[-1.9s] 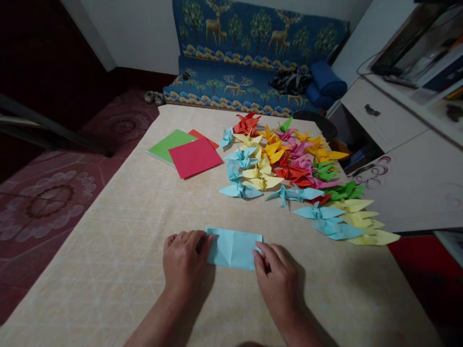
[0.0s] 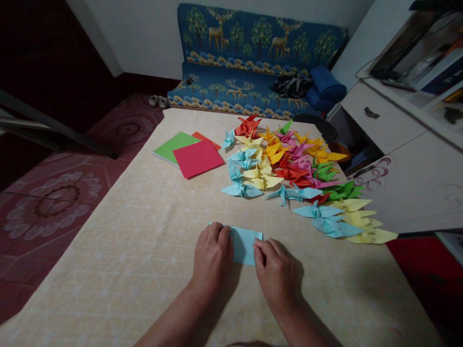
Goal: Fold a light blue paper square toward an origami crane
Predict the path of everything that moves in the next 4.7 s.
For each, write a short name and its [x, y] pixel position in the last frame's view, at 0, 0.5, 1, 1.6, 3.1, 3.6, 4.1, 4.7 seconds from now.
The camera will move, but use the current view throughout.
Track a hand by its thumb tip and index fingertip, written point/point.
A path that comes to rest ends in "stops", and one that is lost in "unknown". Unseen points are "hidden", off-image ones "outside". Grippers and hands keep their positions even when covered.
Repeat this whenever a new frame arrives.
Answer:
light blue paper square: [237, 245] [235, 244] [242, 243] [233, 243] [234, 243] [239, 235] [246, 240] [243, 241]
left hand: [228, 236]/[231, 232] [213, 245]/[216, 227] [213, 247]/[216, 226] [203, 240]/[208, 225] [221, 232]/[225, 219] [237, 255]/[242, 244] [237, 248]/[242, 248] [233, 243]/[233, 250]
right hand: [260, 244]/[256, 244] [262, 244]/[258, 245] [189, 294]/[211, 235] [251, 241]/[253, 225] [253, 257]/[233, 254] [249, 251]/[244, 249] [250, 244]/[248, 243] [256, 242]/[254, 251]

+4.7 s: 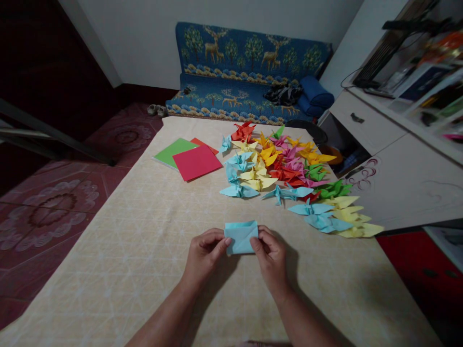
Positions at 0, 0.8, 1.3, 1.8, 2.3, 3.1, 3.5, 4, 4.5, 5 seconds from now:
light blue paper square: [241, 237] [244, 244] [243, 260] [237, 258] [236, 258] [235, 258] [234, 256] [238, 255] [252, 261] [255, 262]
left hand: [232, 239]/[232, 246] [223, 251]/[231, 236] [226, 255]/[221, 237] [227, 254]/[223, 242] [227, 254]/[223, 243] [227, 255]/[226, 242] [226, 254]/[231, 246] [235, 258]/[239, 255] [238, 261]/[240, 254] [240, 267]/[252, 256]
right hand: [253, 238]/[252, 247] [255, 236]/[249, 235] [261, 250]/[248, 252] [239, 243]/[237, 240] [237, 243]/[236, 245] [238, 238]/[239, 242] [238, 238]/[238, 242] [237, 237]/[238, 241] [254, 246]/[258, 239] [258, 246]/[260, 244]

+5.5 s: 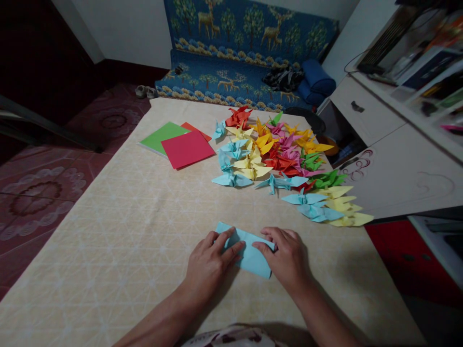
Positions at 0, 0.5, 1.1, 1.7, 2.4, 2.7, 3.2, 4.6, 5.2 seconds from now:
light blue paper square: [248, 251] [249, 250] [251, 249] [245, 244] [239, 247] [242, 248] [243, 251] [230, 238] [229, 236]
left hand: [237, 256]/[244, 244] [238, 259]/[246, 247] [243, 260]/[250, 248] [250, 265]/[255, 251] [220, 253]/[233, 229] [202, 244]/[217, 224] [225, 271]/[240, 258] [220, 245]/[219, 249] [216, 240]/[215, 249]
right hand: [257, 239]/[262, 236] [270, 243]/[274, 254] [271, 240]/[274, 251] [237, 271]/[252, 230] [232, 282]/[248, 232] [259, 275]/[272, 237] [255, 250]/[257, 245] [241, 236]/[245, 241] [242, 229]/[245, 240]

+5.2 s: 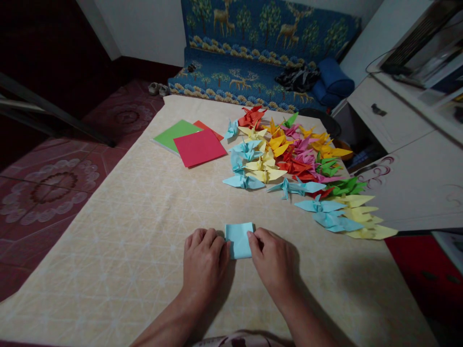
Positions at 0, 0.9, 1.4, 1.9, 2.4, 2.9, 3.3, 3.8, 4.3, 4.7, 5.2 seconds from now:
light blue paper square: [239, 240] [239, 240] [240, 241] [240, 236] [240, 241] [241, 247] [237, 231] [244, 235] [245, 247] [248, 255] [240, 241]
left hand: [227, 243]/[225, 252] [228, 242]/[225, 251] [229, 242]/[235, 234] [231, 249]/[236, 233] [235, 259]/[234, 234] [235, 253]/[228, 224] [228, 230]/[218, 237] [242, 247]/[234, 259] [241, 259]/[225, 277] [237, 255]/[227, 278] [209, 229]/[214, 239]
right hand: [253, 233]/[255, 245] [253, 234]/[255, 244] [254, 235]/[260, 245] [240, 246]/[238, 250] [252, 244]/[251, 235] [245, 242]/[246, 239] [244, 231]/[248, 218] [242, 239]/[245, 248] [272, 229]/[266, 229] [256, 234]/[255, 247] [251, 240]/[252, 249]

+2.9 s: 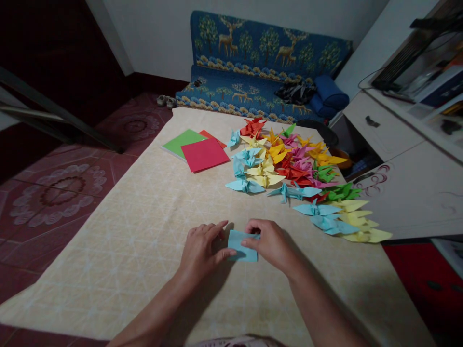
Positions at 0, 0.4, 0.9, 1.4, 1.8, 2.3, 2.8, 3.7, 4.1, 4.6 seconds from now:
light blue paper square: [242, 246] [239, 229] [246, 233] [246, 244] [249, 252] [242, 239] [240, 242] [235, 258] [247, 235] [245, 237]
left hand: [237, 251]/[230, 225] [231, 228]/[221, 235] [243, 243]/[236, 256] [242, 255]/[228, 272] [239, 251]/[229, 273] [214, 226]/[218, 237] [232, 245]/[233, 269] [218, 228]/[214, 250] [223, 250]/[223, 240] [232, 252]/[236, 238]
right hand: [246, 242]/[247, 239] [245, 229]/[249, 218] [244, 237]/[246, 247] [271, 228]/[266, 229] [256, 233]/[255, 245] [251, 237]/[253, 246] [244, 248]/[246, 254] [244, 263]/[249, 269] [260, 248]/[261, 241] [263, 234]/[258, 222]

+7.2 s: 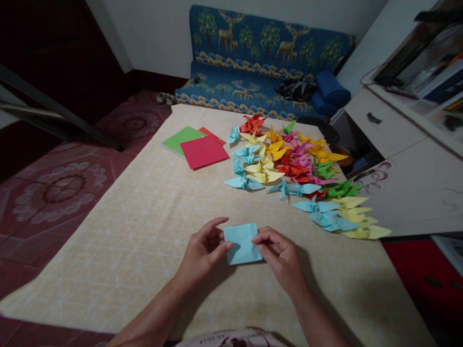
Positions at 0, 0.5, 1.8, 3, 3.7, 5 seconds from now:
light blue paper square: [242, 244] [231, 235] [245, 241] [242, 258] [237, 236] [241, 245]
left hand: [233, 243]/[229, 222] [226, 232]/[222, 223] [231, 251]/[235, 249] [222, 252]/[243, 252] [224, 243]/[237, 250] [225, 239]/[217, 214]
right hand: [258, 245]/[254, 245] [258, 252]/[256, 221] [260, 231]/[262, 222] [256, 248]/[253, 239] [256, 244]/[255, 245] [259, 249]/[254, 232]

